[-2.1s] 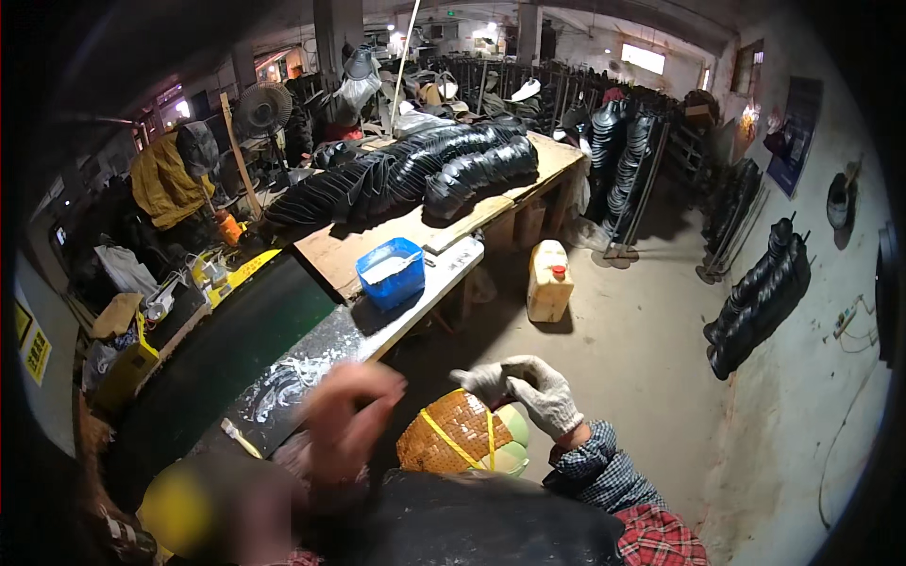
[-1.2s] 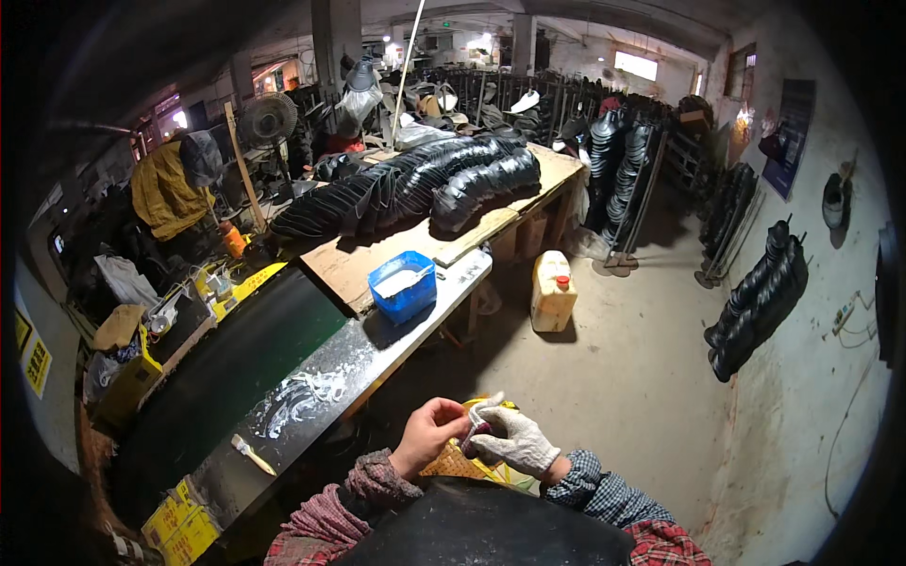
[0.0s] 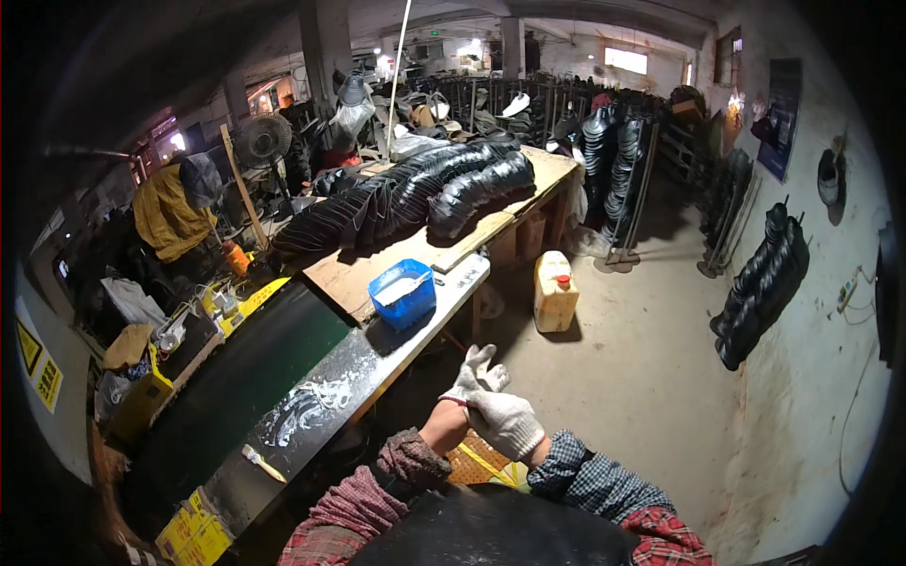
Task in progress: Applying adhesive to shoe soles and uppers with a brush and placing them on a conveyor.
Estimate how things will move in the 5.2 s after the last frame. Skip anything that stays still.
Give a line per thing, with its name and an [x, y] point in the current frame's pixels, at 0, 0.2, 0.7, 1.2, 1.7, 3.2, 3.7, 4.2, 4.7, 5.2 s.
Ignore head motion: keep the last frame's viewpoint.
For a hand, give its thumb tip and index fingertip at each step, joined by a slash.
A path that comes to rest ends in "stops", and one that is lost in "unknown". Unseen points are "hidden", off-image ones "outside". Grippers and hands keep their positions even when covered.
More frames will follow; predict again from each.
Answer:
left hand: [492, 384]/[497, 357] [461, 357]/[474, 356] [468, 353]/[488, 356] [485, 412]/[495, 394] [409, 430]/[406, 424] unknown
right hand: [470, 413]/[469, 404] [448, 424]/[449, 417] [443, 437]/[454, 428] [436, 477]/[439, 466] [455, 438]/[456, 428] outside outside outside [263, 504]/[257, 496] [268, 461]/[267, 460]

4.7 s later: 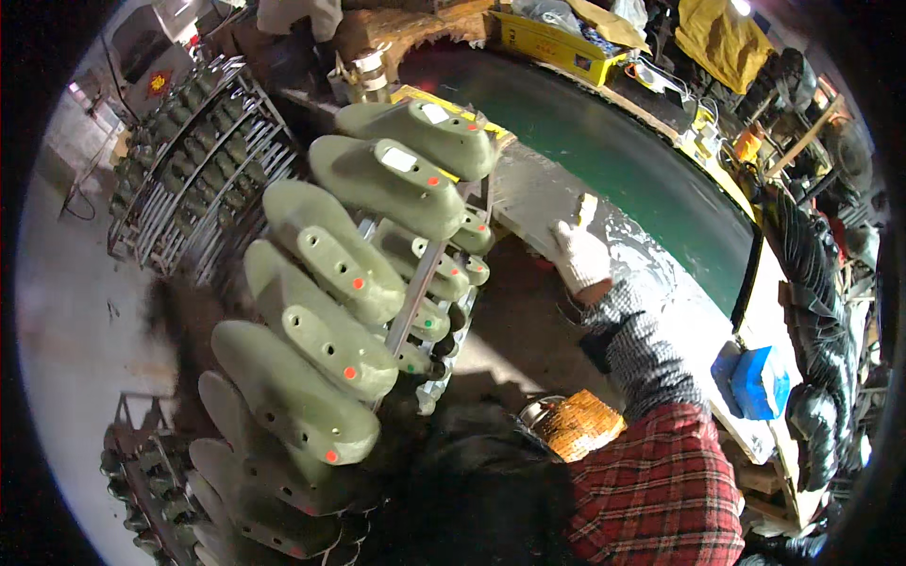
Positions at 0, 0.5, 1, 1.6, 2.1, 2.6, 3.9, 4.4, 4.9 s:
wooden-handled glue brush: [585, 214] [577, 230] [705, 390] outside hidden hidden [823, 476] [838, 459] [832, 438]
short row of nested black shoe uppers: [814, 432] [814, 432] [814, 432] [814, 432] [814, 432] [814, 432] [784, 426] [796, 428] [776, 422]
left hand: [217, 489]/[211, 481] outside [275, 532]/[279, 521] [405, 517]/[412, 522] [596, 533]/[591, 533] [720, 470]/[717, 472] [798, 401]/[788, 372] [794, 383]/[776, 365] [799, 353]/[802, 312]
right hand: [543, 239]/[550, 229] [581, 228]/[582, 226] [755, 403]/[750, 391] outside outside outside [824, 471]/[822, 478] [840, 452]/[840, 458] [832, 437]/[834, 433]

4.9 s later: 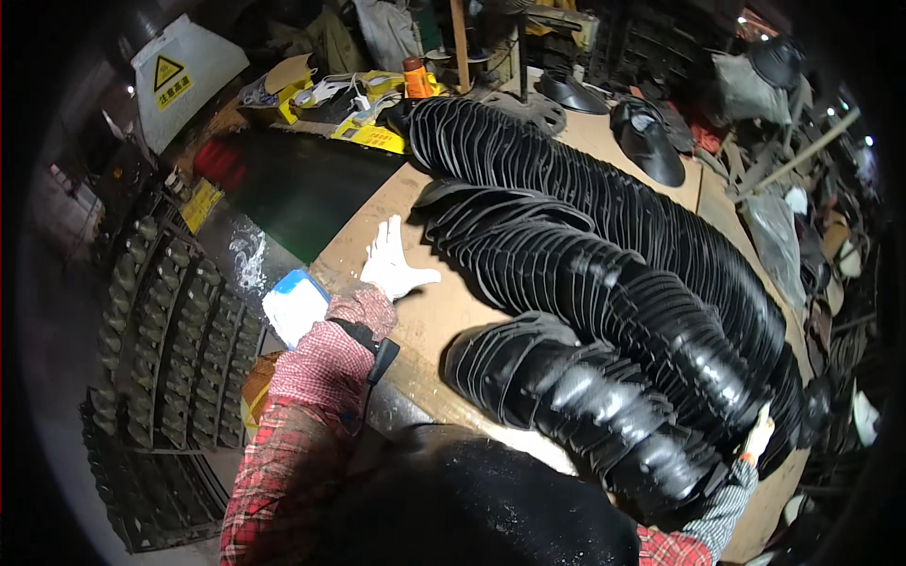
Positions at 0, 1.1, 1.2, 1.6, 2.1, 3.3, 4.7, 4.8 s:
wooden-handled glue brush: [764, 417] [705, 291] [697, 274] [605, 231] [610, 257] [261, 269] [265, 407] [261, 402]
long row of nested black shoe uppers: [602, 290] [528, 254] [518, 246] [447, 227] [408, 215] [360, 215] stops
small stack of black shoe uppers: hidden hidden hidden hidden hidden [307, 232] [283, 234] [275, 235]
left hand: [435, 276]/[394, 217] [365, 239]/[367, 213] [351, 232]/[353, 206] [294, 229]/[304, 207] [278, 251]/[279, 228] [270, 263]/[274, 254] [263, 264]/[272, 236] [254, 263]/[262, 237]
right hand: [763, 416]/[769, 408] [701, 274]/[714, 270] [685, 259]/[699, 257] [584, 217]/[606, 203] [586, 248]/[613, 241] [260, 273]/[268, 278] [264, 403]/[269, 405] [259, 398]/[266, 401]

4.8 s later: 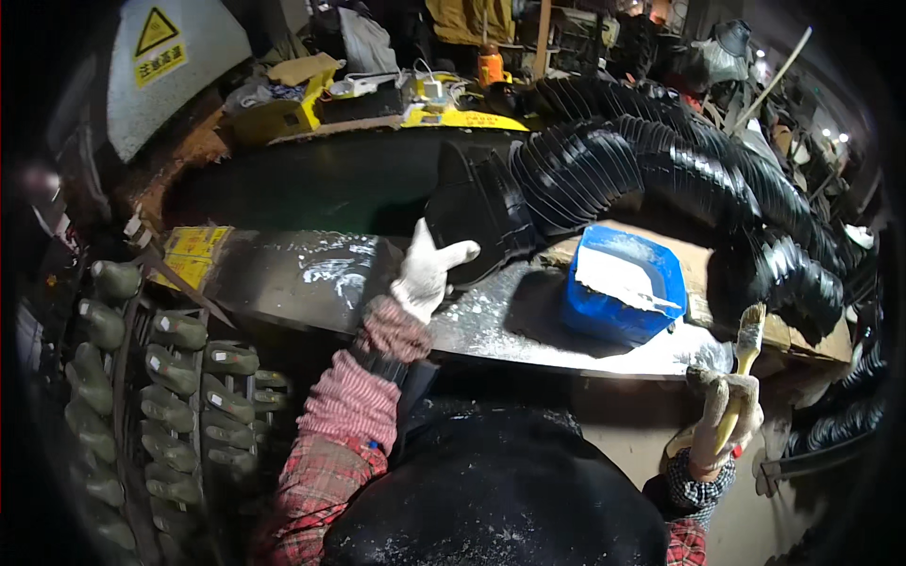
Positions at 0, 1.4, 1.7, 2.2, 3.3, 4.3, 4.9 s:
wooden-handled glue brush: [742, 371] [675, 268] [680, 281] [455, 259] [484, 309] [505, 331] [509, 340]
single black shoe upper: hidden [170, 244] [374, 280] [399, 326] [383, 274] [308, 177] [308, 177]
small stack of black shoe uppers: [476, 207] [242, 271] stops
left hand: [471, 249]/[451, 213] [217, 264]/[232, 281] [380, 299]/[374, 328] [417, 335]/[423, 329] [337, 273]/[344, 266] [340, 229]/[352, 225] [113, 264]/[102, 280]
right hand: [721, 382]/[720, 382] [696, 268]/[693, 264] [678, 270]/[680, 274] [474, 276]/[471, 254] [508, 312]/[505, 302] [521, 343]/[526, 329] [529, 345]/[528, 335]

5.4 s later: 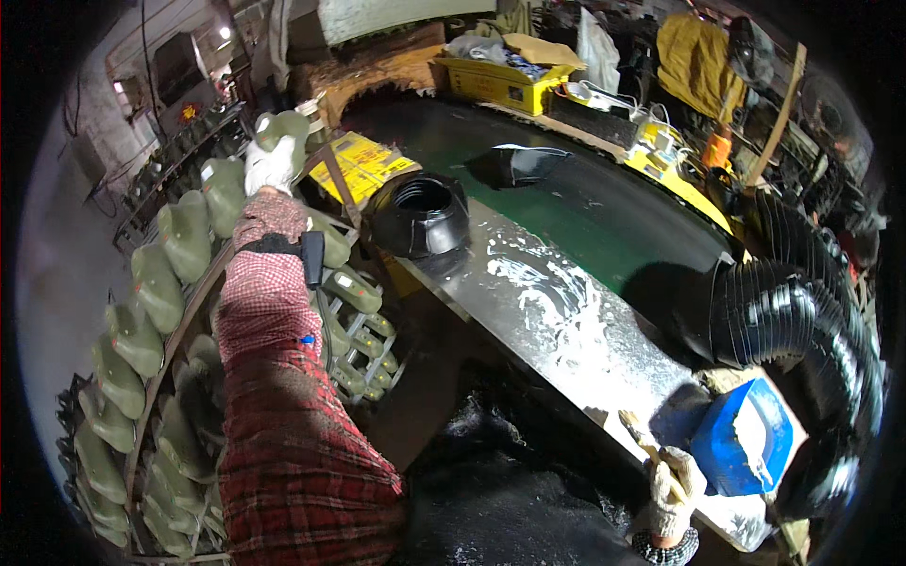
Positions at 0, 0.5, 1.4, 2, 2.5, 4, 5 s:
wooden-handled glue brush: [651, 450] [650, 434] [668, 442] [671, 437] [656, 445] [662, 463] [691, 413]
single black shoe upper: [524, 164] [524, 164] [542, 127] [561, 147] [432, 123] stops
green shoe last with white insole: [283, 136] [279, 139] [279, 139] [279, 139] [279, 139] [265, 141] [524, 373]
left hand: [284, 139]/[265, 138] [498, 180]/[494, 164] [478, 152]/[484, 159] [478, 143]/[491, 156] [495, 178]/[501, 185] [243, 149]/[259, 146] [488, 400]/[510, 414]
right hand: [659, 461]/[663, 456] [656, 449]/[664, 441] [675, 459]/[676, 443] [674, 455]/[684, 442] [677, 464]/[671, 464] [683, 471]/[681, 464] [716, 433]/[717, 417]

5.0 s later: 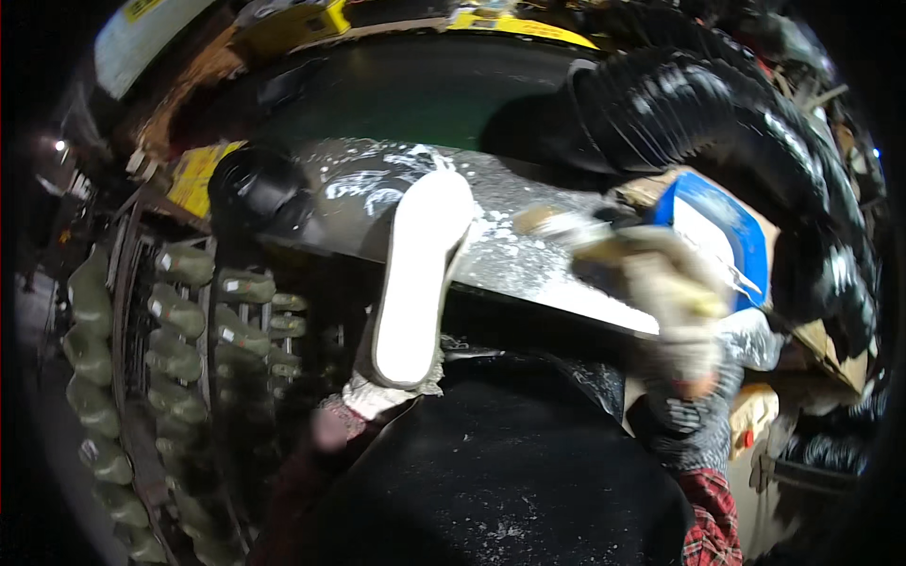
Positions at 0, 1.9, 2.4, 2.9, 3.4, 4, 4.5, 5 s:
wooden-handled glue brush: [602, 243] [496, 256] [454, 165] [407, 250] [493, 267] [380, 157] [381, 118] [490, 243]
green shoe last with white insole: [420, 277] [413, 287] [410, 275] [326, 75] stops
left hand: [385, 325]/[422, 327] [361, 314]/[407, 320] [348, 311]/[381, 299] [301, 168]/[329, 169] [344, 372]/[355, 382] [382, 323]/[391, 329] [388, 319]/[397, 323] [355, 359]/[365, 359]
right hand: [649, 257]/[642, 237] [505, 290]/[490, 264] [449, 171]/[440, 162] [435, 282]/[411, 259] [514, 291]/[507, 268] [387, 174]/[382, 150] [382, 127]/[383, 113] [507, 283]/[505, 245]

